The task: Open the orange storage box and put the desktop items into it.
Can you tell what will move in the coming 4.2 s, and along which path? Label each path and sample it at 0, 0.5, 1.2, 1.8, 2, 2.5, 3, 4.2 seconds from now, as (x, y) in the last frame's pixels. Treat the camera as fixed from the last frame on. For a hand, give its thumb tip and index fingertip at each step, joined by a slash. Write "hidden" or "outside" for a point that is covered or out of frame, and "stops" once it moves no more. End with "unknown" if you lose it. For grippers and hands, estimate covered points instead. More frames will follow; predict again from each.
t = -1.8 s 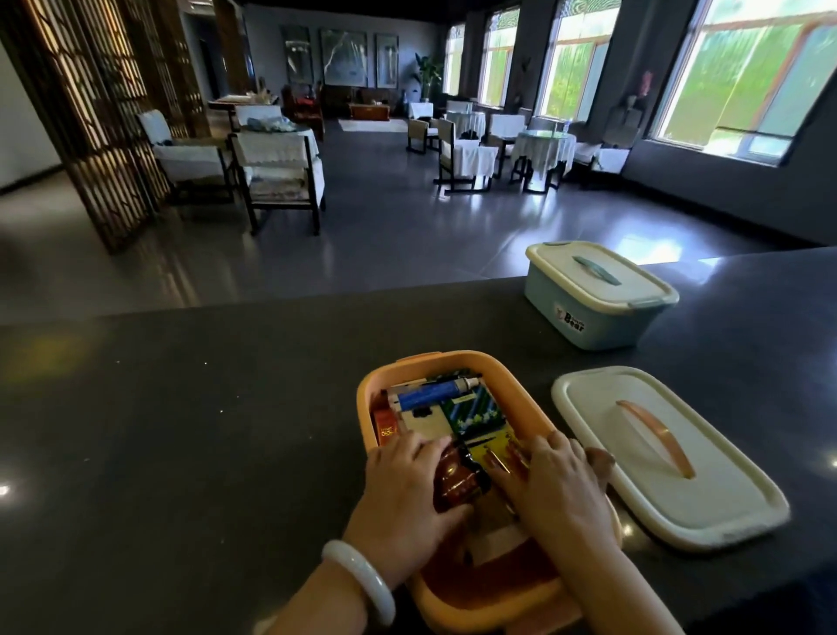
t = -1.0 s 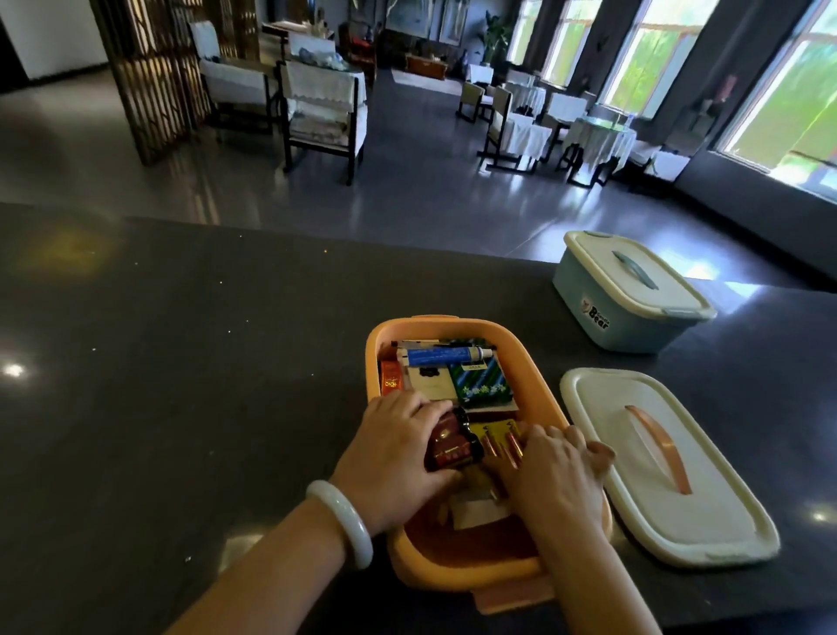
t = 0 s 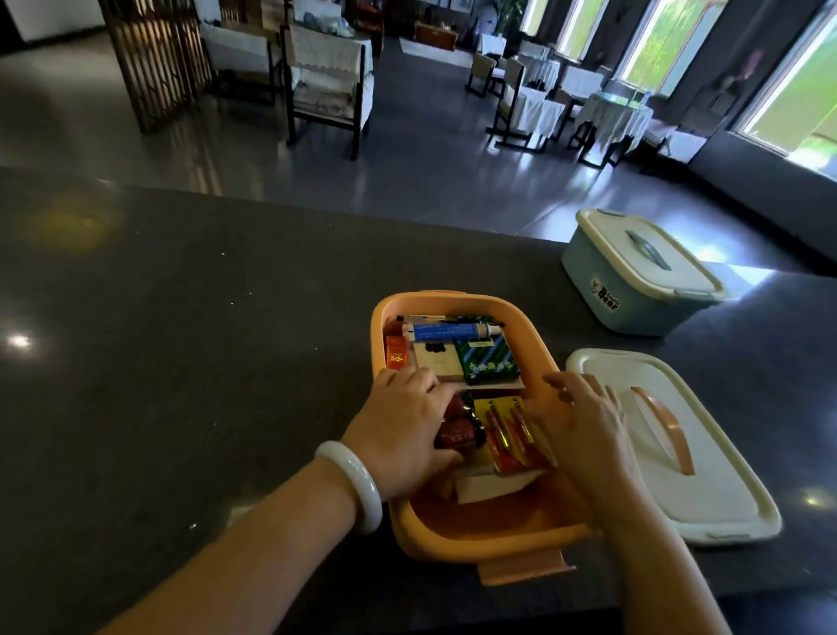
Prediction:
small dark red bottle: (458, 424) (479, 428) (476, 422) (476, 420) (470, 412) hidden hidden hidden
yellow and red battery pack: (510, 435) (516, 432) (521, 431) (519, 428) (524, 421) stops
left hand: (471, 443)/(472, 373) (472, 442)/(485, 387) (467, 434)/(480, 384) (473, 437)/(480, 382) (485, 409)/(482, 363) (236, 368)/(230, 333) outside outside
right hand: (528, 401)/(541, 374) (519, 419)/(517, 389) (532, 402)/(529, 354) (521, 410)/(527, 354) (521, 403)/(524, 353) (316, 345)/(305, 295) outside outside

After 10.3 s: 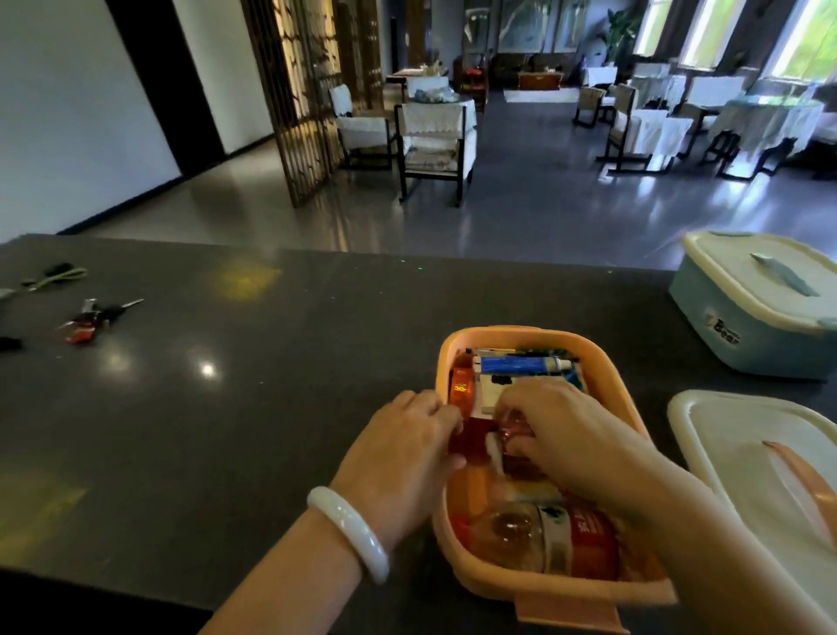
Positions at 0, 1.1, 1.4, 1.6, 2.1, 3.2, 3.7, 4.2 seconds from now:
key bunch with red charm: (92, 319) (92, 319) (92, 319) (92, 319) (90, 341) (71, 360) (183, 321) (374, 271)
key bunch with blue fobs: (8, 343) (8, 343) (8, 343) (8, 343) (8, 343) (35, 409) (152, 359) (328, 284)
left hand: (477, 450)/(479, 422) outside (13, 387)/outside (22, 382)/outside (7, 374)/outside (1, 411)/(7, 388) (113, 347)/(117, 337) (314, 273)/(311, 257)
right hand: (493, 439)/(483, 419) (53, 373)/(63, 339) (45, 359)/(59, 324) (55, 346)/(62, 305) (66, 361)/(74, 349) (80, 383)/(79, 375) (198, 335)/(195, 325) (400, 284)/(399, 272)

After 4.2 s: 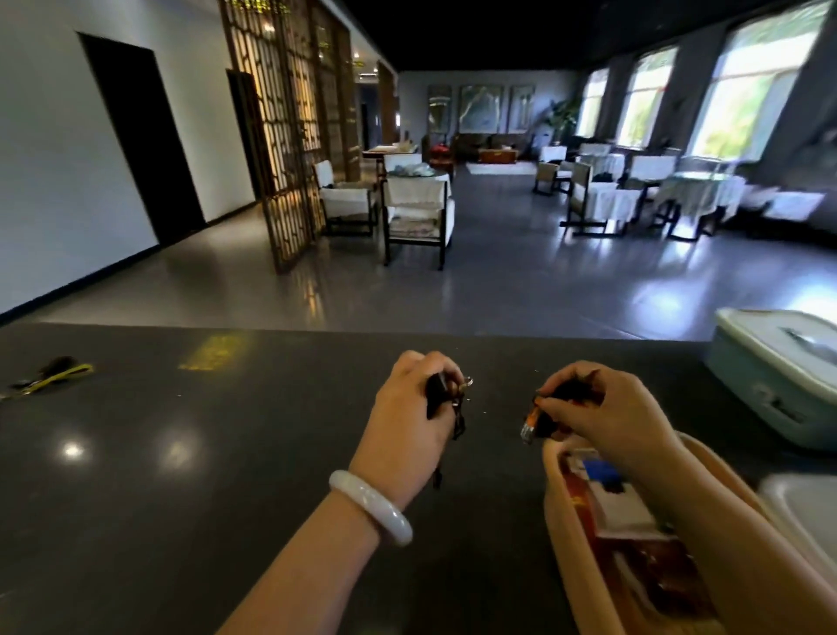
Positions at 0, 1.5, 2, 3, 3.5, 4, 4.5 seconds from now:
key bunch with red charm: (555, 407) (675, 586) outside outside outside outside hidden
key bunch with blue fobs: (446, 401) (600, 516) (622, 538) (637, 601) (634, 604) (632, 606) hidden
left hand: (459, 400)/(470, 388) (604, 521)/(611, 499) (641, 544)/(649, 523) (594, 543)/(576, 493) (598, 544)/(572, 497) (581, 546)/(563, 501) (314, 536)/(308, 484)
right hand: (540, 404)/(541, 393) (626, 582)/(607, 534) (642, 577)/(629, 514) (631, 572)/(618, 563) (622, 589)/(605, 548) (601, 527)/(581, 497) (357, 514)/(336, 479)

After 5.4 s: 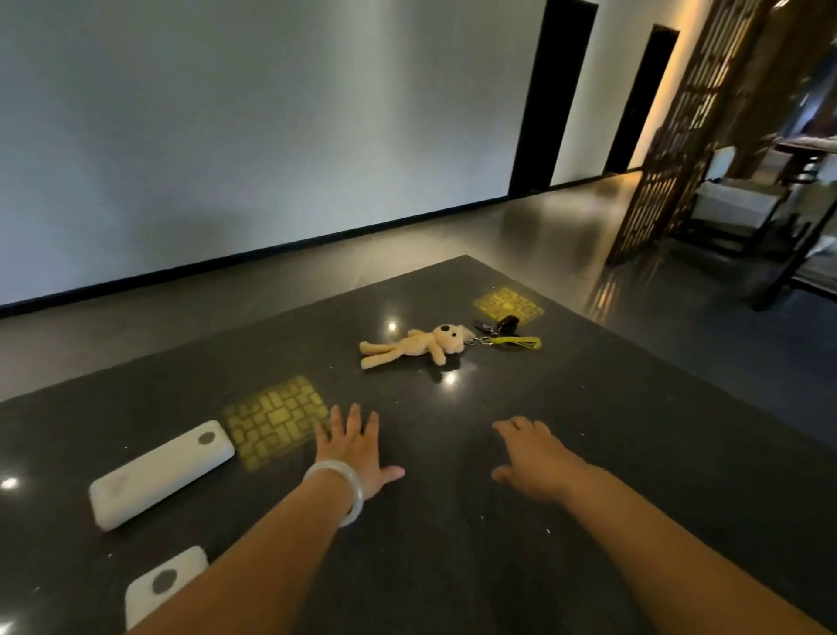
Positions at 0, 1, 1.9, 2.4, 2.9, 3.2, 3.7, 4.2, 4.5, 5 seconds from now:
plush teddy bear keychain with keys and green strap: (418, 344) (446, 401) outside outside outside hidden hidden hidden hidden hidden
left hand: (402, 467)/(372, 407) (402, 462)/(371, 409) outside/(728, 582) outside outside unknown
right hand: (491, 468)/(492, 415) (465, 408)/(463, 387) outside outside outside unknown

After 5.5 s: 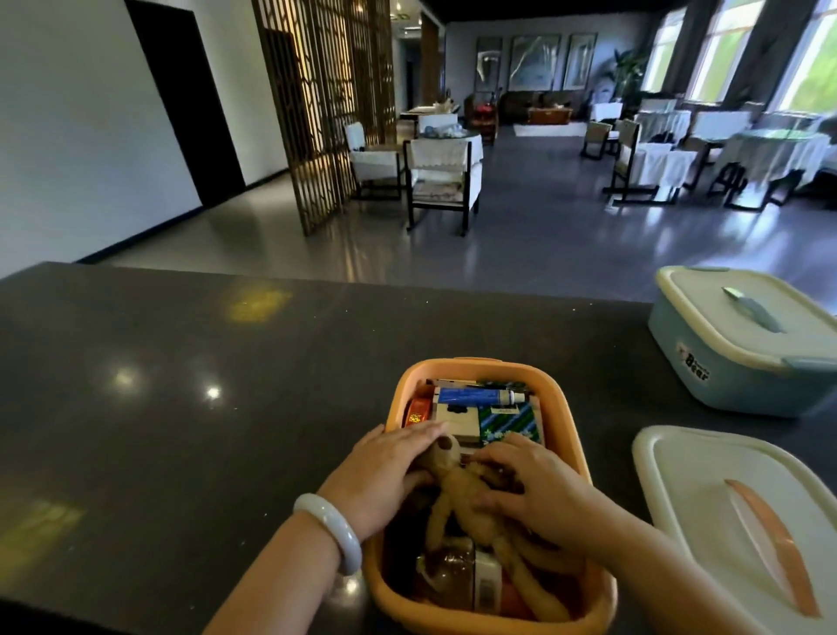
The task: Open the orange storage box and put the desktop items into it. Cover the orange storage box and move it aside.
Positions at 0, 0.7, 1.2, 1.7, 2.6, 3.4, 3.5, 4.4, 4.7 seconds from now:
plush teddy bear keychain with keys and green strap: (472, 501) (446, 495) (446, 495) (446, 495) hidden hidden hidden hidden hidden
cream lid with orange handle: (758, 537) (758, 537) (778, 565) outside (492, 469) (489, 479) (488, 479) (477, 489) (478, 488)
left hand: (432, 465)/(455, 416) (717, 487)/(709, 432) (717, 566)/(652, 498) (785, 560)/(699, 473) (413, 443)/(381, 407) (405, 462)/(408, 409) (418, 464)/(422, 411) (451, 488)/(441, 428) (451, 486)/(442, 428)
right hand: (469, 492)/(459, 455) (700, 461)/(696, 442) outside outside (594, 475)/(594, 459) (582, 481)/(586, 452) (581, 482)/(589, 448) outside/(483, 511) outside/(484, 518)

